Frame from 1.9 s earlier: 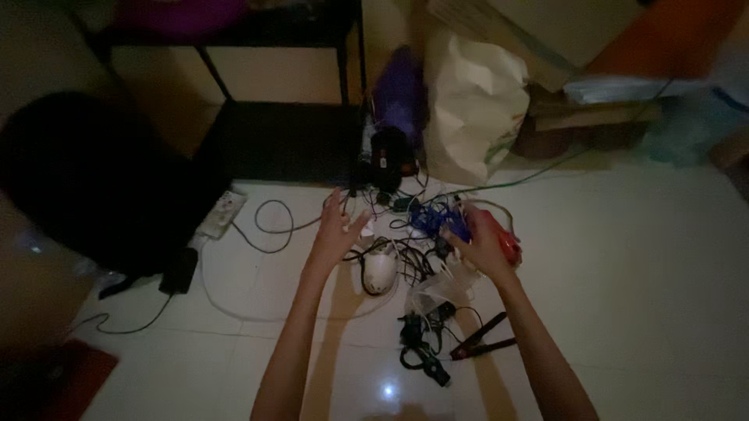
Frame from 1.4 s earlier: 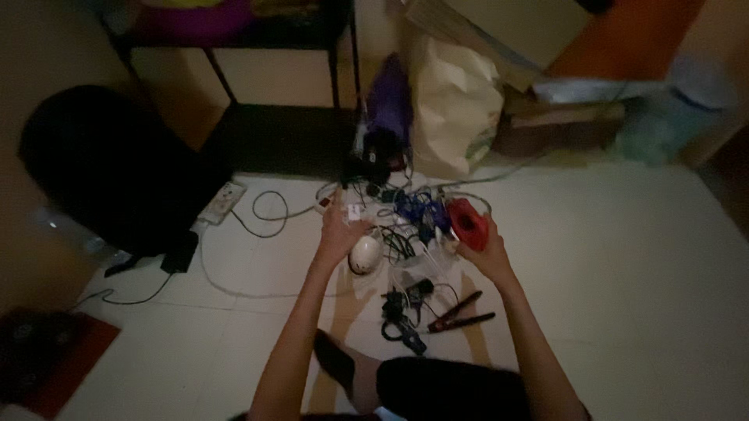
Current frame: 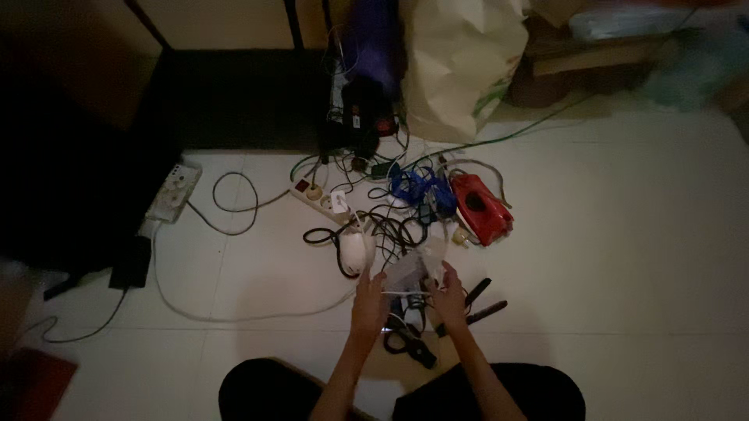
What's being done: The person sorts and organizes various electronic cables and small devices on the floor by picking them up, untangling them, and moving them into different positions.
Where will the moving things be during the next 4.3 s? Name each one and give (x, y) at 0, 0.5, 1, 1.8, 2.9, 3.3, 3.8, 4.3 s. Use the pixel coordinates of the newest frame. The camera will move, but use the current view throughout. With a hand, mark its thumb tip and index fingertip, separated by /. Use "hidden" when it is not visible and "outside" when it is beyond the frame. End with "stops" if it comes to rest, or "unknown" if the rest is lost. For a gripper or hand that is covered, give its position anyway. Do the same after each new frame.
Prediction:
white cup-shaped appliance: (356, 249) (357, 256) (368, 254) (403, 256) (387, 269) stops
white power strip with red switch: (323, 201) (323, 201) (323, 201) (323, 201) (318, 216) (306, 213) (258, 213) (258, 216)
clear plastic box: (410, 270) (420, 259) (438, 262) stops
white charging cable: (240, 318) (240, 318) (236, 325) (204, 362) (214, 304) stops
left hand: (385, 293)/(384, 272) (361, 271)/(351, 254) (357, 273)/(359, 265) (246, 254)/(247, 246) (357, 265)/(361, 231) (335, 262)/(334, 241) (279, 265)/(266, 249) (377, 269)/(355, 245)
right hand: (428, 282)/(444, 263) (405, 273)/(410, 254) (361, 262)/(374, 239) (400, 251)/(420, 237) (354, 250)/(361, 221) (350, 258)/(347, 245) (364, 254)/(370, 251) (395, 243)/(396, 233)

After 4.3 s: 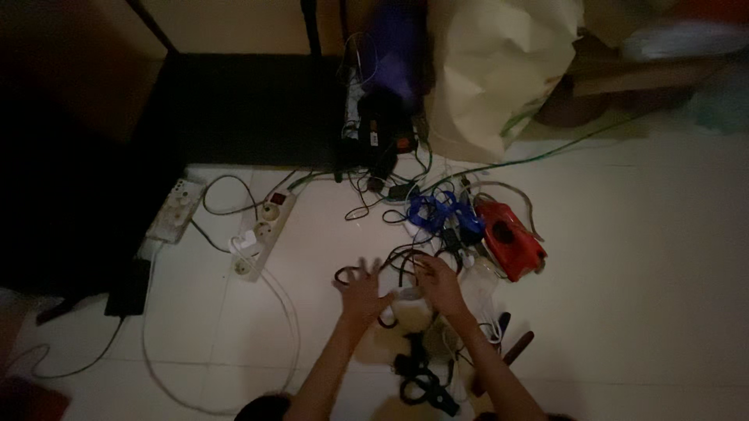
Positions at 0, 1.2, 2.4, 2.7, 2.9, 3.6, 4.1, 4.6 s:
red clothes iron: (509, 239) (503, 234) (605, 275) stops
blue lanyard: (444, 216) (444, 216) (444, 216) (438, 212) (437, 217) (442, 242) (438, 235) (453, 234)
left hand: (394, 294)/(370, 265) (505, 315)/(498, 268) (466, 256)/(465, 239) (461, 229)/(472, 199) (468, 255)/(472, 230) (468, 288)/(462, 270) (449, 274)/(442, 267) (428, 261)/(422, 259)
right hand: (416, 269)/(416, 257) (502, 257)/(505, 219) (522, 254)/(532, 237) (485, 234)/(485, 223) (481, 226)/(475, 214) (477, 242)/(474, 231) (567, 223)/(568, 221) (563, 251)/(576, 232)

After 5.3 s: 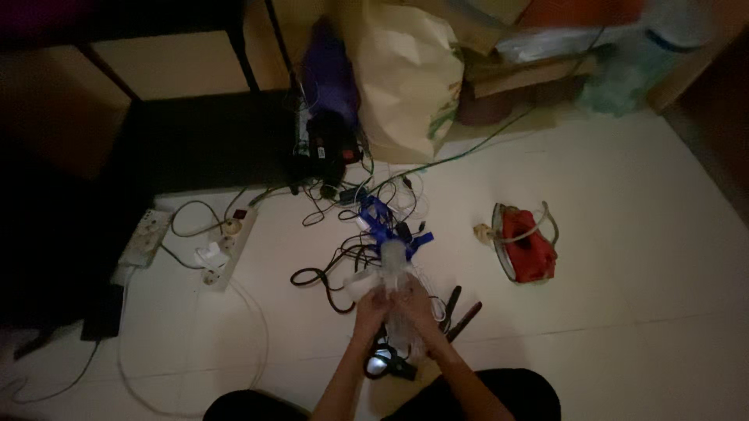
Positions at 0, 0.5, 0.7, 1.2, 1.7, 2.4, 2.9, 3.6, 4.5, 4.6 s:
clear plastic box: (397, 287) (419, 228) (438, 228) (462, 222) (464, 228) stops
black and red hair straightener: (458, 315) (458, 315) (458, 315) (458, 315) (458, 315) (450, 303) (415, 250) (449, 225) (484, 227) (482, 233)
left hand: (393, 298)/(387, 287) (414, 237)/(404, 223) (426, 242)/(421, 232) (435, 255)/(431, 247) (412, 284)/(415, 267) (413, 262)/(410, 262) (391, 139)/(411, 153) (293, 142)/(304, 134) (441, 258)/(436, 255) (440, 257)/(434, 252)
right hand: (388, 293)/(402, 276) (430, 227)/(424, 215) (434, 240)/(445, 219) (453, 237)/(471, 216) (434, 260)/(450, 236) (399, 285)/(402, 261) (396, 245)/(399, 226) (419, 209)/(430, 204) (474, 223)/(503, 195) (473, 231)/(502, 207)

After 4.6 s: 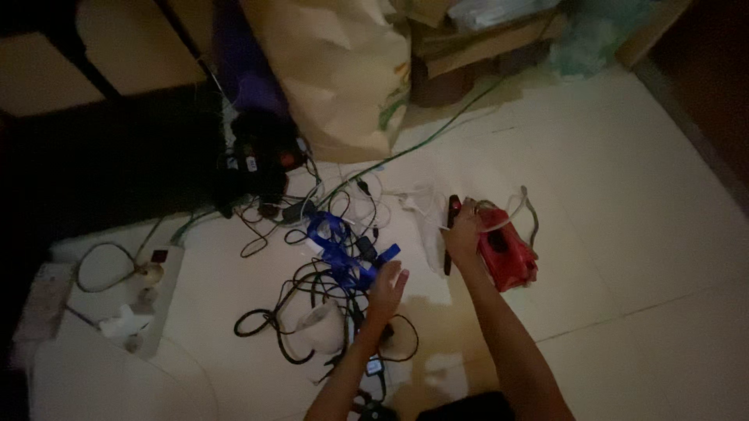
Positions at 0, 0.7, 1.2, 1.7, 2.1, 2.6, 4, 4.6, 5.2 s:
white cup-shaped appliance: (320, 329) (316, 324) (313, 332) (274, 315) (227, 333) outside hidden hidden hidden
black and red hair straightener: (452, 233) (455, 239) (454, 265) stops
blue lanyard: (345, 254) (345, 254) (345, 254) (345, 254) (338, 255) (325, 257) (211, 398) outside outside
black power adapter with thick cord: (371, 357) (371, 357) (371, 357) (371, 357) (371, 357) (371, 357) (328, 319) (374, 300) (335, 316)
left hand: (407, 268)/(400, 260) (336, 285)/(334, 274) (331, 325)/(297, 315) (300, 285)/(270, 264) (272, 257)/(256, 234) (247, 241)/(244, 221) (302, 270)/(257, 243) (293, 259)/(283, 245) (287, 262)/(290, 247)
right hand: (442, 228)/(470, 198) (428, 248)/(447, 217) (322, 327)/(329, 296) (330, 293)/(330, 251) (318, 262)/(310, 234) (336, 250)/(341, 226) (303, 224)/(299, 233) (378, 187)/(370, 193) (298, 264)/(302, 251)

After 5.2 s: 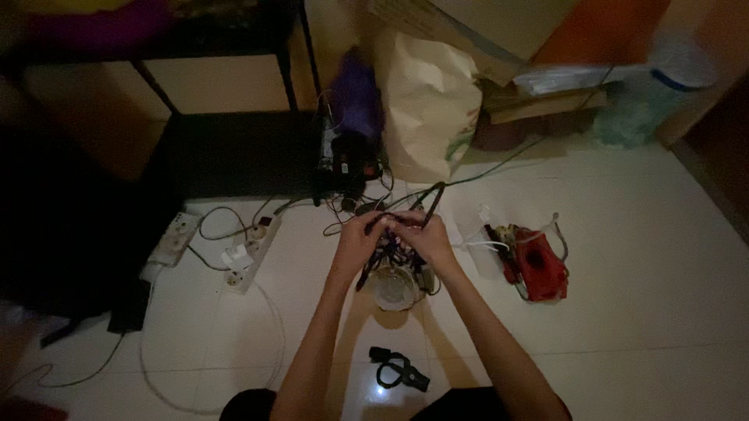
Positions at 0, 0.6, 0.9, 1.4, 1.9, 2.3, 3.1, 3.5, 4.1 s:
black power adapter with thick cord: (421, 251) (423, 239) (414, 229) (414, 231) (438, 217) (428, 213) (447, 244) (444, 232) (470, 221)
left hand: (389, 217)/(389, 211) (319, 213)/(320, 214) (366, 241)/(363, 234) (382, 224)/(379, 215) (348, 225)/(347, 222) (377, 237)/(368, 220) (382, 153)/(389, 153) (394, 147)/(403, 157) (395, 186)/(395, 188)
right hand: (392, 224)/(393, 219) (431, 204)/(435, 208) (426, 189)/(428, 195) (433, 189)/(432, 197) (480, 176)/(486, 175) (460, 171)/(470, 172) (433, 198)/(427, 186) (431, 163)/(423, 185) (475, 143)/(467, 142)

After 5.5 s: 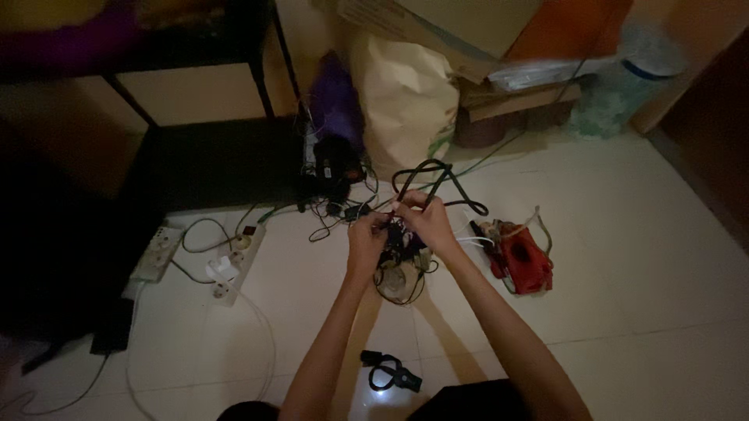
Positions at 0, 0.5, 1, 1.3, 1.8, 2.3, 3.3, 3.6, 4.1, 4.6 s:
black power adapter with thick cord: (419, 216) (433, 217) (446, 216) (443, 206) (440, 199) (398, 182) (385, 178) (371, 178) (351, 167) (288, 135)
left hand: (386, 229)/(385, 216) (362, 230)/(367, 216) (398, 188)/(352, 114) (428, 197)/(403, 114) (455, 206)/(449, 193) (390, 108)/(393, 92) (398, 165)/(384, 139) (366, 135)/(351, 118) (345, 116)/(344, 127) (214, 74)/(200, 65)
right hand: (397, 203)/(400, 211) (421, 184)/(415, 196) (425, 179)/(437, 188) (470, 130)/(476, 157) (418, 150)/(425, 156) (402, 256)/(398, 258) (409, 95)/(384, 109) (430, 146)/(422, 151) (393, 213)/(389, 213) (441, 224)/(445, 218)

